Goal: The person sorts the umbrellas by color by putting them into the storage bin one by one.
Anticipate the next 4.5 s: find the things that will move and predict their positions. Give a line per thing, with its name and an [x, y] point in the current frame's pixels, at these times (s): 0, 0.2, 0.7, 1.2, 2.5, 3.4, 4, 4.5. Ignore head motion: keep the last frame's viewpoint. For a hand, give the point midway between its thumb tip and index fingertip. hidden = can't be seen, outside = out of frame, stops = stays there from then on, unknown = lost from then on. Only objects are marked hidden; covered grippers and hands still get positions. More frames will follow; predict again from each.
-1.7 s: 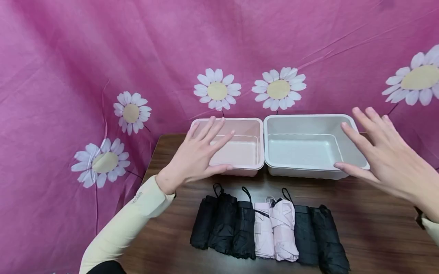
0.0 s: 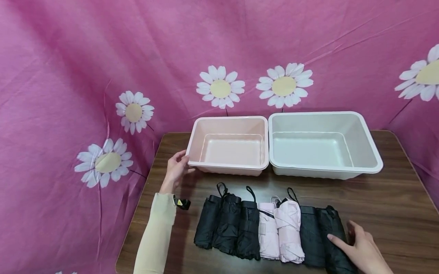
black folded umbrella: [335, 239] [334, 239] [335, 239] [341, 238] [353, 208] [350, 185] [344, 161] hidden
right hand: [350, 231] [346, 241] [347, 245] [354, 240] [367, 210] [358, 191] [349, 165] unknown

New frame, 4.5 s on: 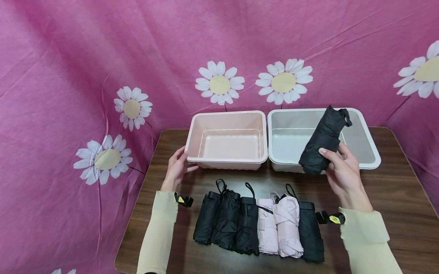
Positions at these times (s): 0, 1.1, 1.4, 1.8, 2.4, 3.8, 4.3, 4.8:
black folded umbrella: hidden [297, 133] [292, 133] [289, 134] [298, 145] [310, 146] stops

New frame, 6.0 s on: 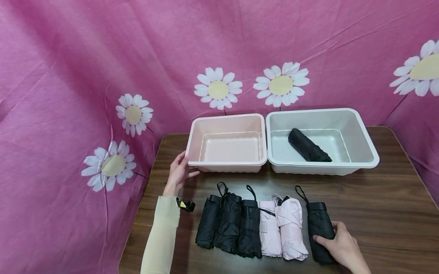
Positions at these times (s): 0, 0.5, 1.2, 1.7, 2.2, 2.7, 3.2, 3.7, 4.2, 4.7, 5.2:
black folded umbrella in sleeve: [321, 232] [322, 230] [328, 217] [329, 206] [333, 190] [328, 176] [323, 156] [317, 145] [309, 142] [303, 137] [297, 137]
right hand: [330, 233] [331, 230] [336, 217] [338, 207] [342, 192] [339, 180] [334, 160] [326, 150] [320, 144] [314, 138] [309, 136]

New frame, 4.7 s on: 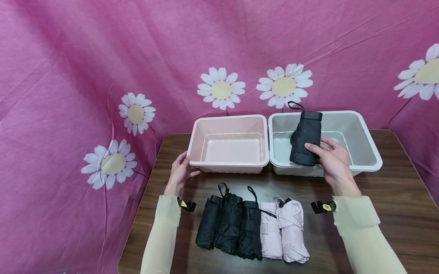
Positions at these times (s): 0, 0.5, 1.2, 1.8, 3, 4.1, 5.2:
black folded umbrella in sleeve: [307, 139] [301, 138] [288, 150] stops
pink folded umbrella with black handle: [293, 231] [293, 231] [293, 231] [293, 231] [293, 231] [294, 230] [301, 222]
right hand: [317, 140] [312, 137] [319, 136] [340, 139] [311, 204] [300, 220] [308, 213]

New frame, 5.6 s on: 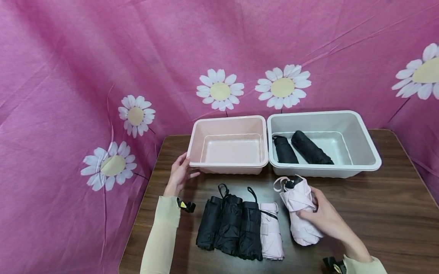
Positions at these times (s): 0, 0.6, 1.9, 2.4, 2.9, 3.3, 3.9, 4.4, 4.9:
pink folded umbrella with black handle: [301, 211] [294, 185] [271, 142] [264, 138] [259, 136] [257, 137] [227, 150] stops
right hand: [310, 201] [305, 177] [283, 135] [275, 132] [270, 130] [269, 131] [279, 133] [284, 145] [283, 165]

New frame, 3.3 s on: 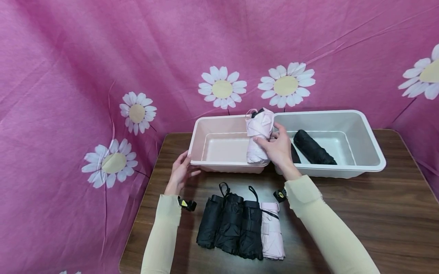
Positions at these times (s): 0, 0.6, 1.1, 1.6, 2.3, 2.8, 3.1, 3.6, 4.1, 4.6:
pink folded umbrella with black handle: [259, 136] [229, 149] stops
right hand: [272, 130] [282, 133] [287, 144] [285, 164] [281, 204] [277, 215] [278, 217] [278, 219] stops

